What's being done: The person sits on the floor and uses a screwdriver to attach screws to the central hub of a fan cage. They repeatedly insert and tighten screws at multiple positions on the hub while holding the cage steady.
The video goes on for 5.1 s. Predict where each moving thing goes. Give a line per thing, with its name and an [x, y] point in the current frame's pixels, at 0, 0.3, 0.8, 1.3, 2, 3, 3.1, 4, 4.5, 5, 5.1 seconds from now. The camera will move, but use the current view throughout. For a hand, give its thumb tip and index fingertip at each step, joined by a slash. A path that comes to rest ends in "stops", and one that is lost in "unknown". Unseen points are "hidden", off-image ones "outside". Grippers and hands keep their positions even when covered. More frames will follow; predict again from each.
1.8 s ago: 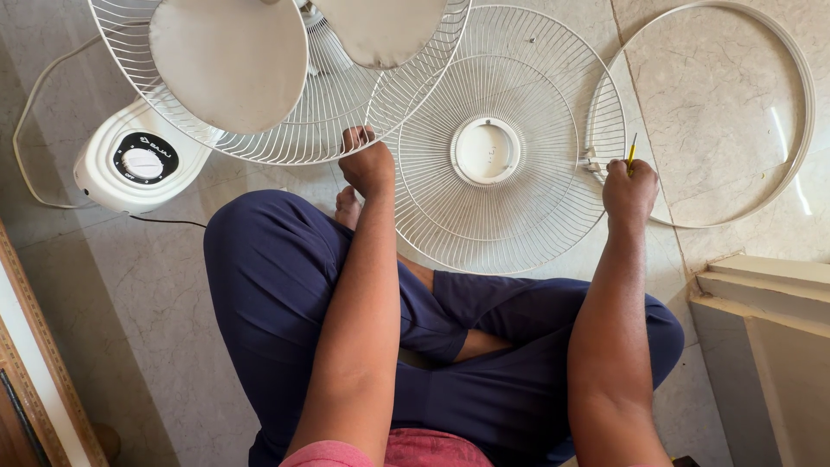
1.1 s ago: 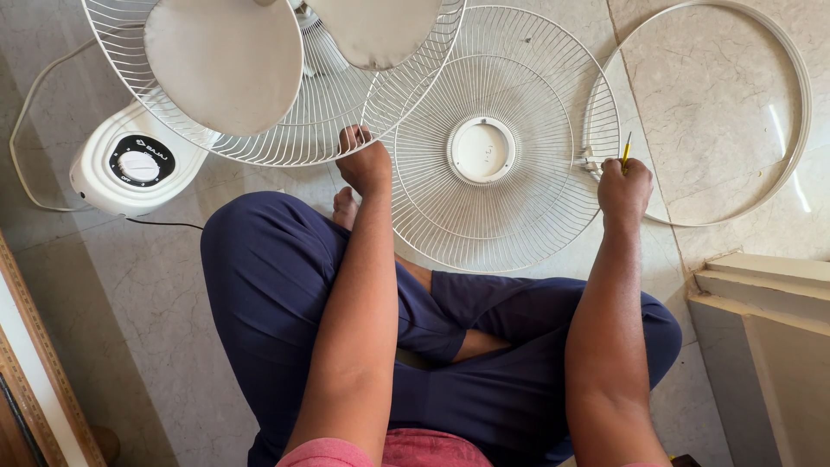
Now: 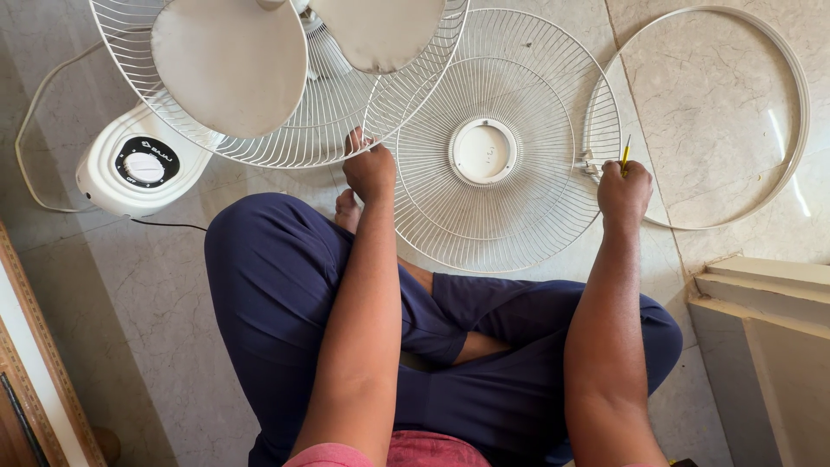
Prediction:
small yellow screwdriver: [625, 156] [630, 153] [475, 163] [465, 159] [456, 154] [470, 149] [472, 148] [472, 151] [490, 120] [481, 130] [485, 129]
right hand: [611, 164]/[609, 172] [613, 157]/[616, 163] [470, 167]/[476, 165] [458, 162]/[465, 161] [459, 165]/[466, 167] [457, 169]/[471, 170] [459, 167]/[471, 171] [462, 169]/[476, 170] [486, 125]/[492, 120] [490, 133]/[484, 128] [493, 135]/[486, 128]

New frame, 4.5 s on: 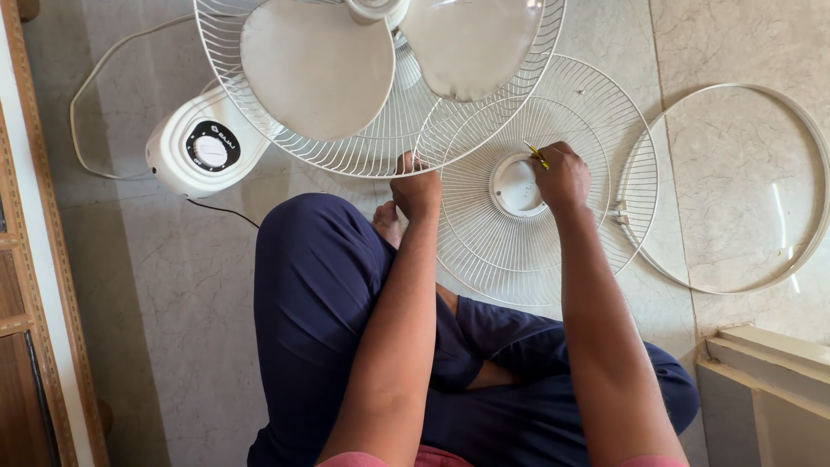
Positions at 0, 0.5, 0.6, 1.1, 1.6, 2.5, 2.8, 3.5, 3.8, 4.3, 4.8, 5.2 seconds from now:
small yellow screwdriver: [537, 156] [527, 163] [530, 163] [567, 168] [618, 187] [683, 91] [621, 91] [721, 55] [662, 115] [583, 198] stops
white wire front fan cage: [521, 184] [522, 183] [521, 184] [522, 184] [536, 184] [536, 184] [537, 183] [546, 176] [544, 179] [542, 185] stops
small dark screw: [580, 91] [580, 91] [580, 91] [580, 91] [580, 91] [580, 91] [580, 91] [688, 67] hidden hidden hidden hidden
left hand: [420, 160]/[419, 155] [420, 161]/[416, 152] [419, 160]/[414, 149] [420, 158]/[418, 154] [442, 156]/[412, 137] [533, 262]/[531, 231] [522, 279]/[516, 245] [535, 254]/[526, 222] [546, 251]/[539, 222] [547, 284]/[535, 261] stops
right hand: [532, 159]/[538, 156] [535, 168]/[530, 162] [537, 171]/[532, 162] [552, 168]/[557, 164] [598, 182]/[601, 180] [660, 104]/[666, 105] [610, 105]/[615, 116] [693, 68]/[687, 74] [650, 176]/[639, 170] [567, 208]/[571, 201] stops

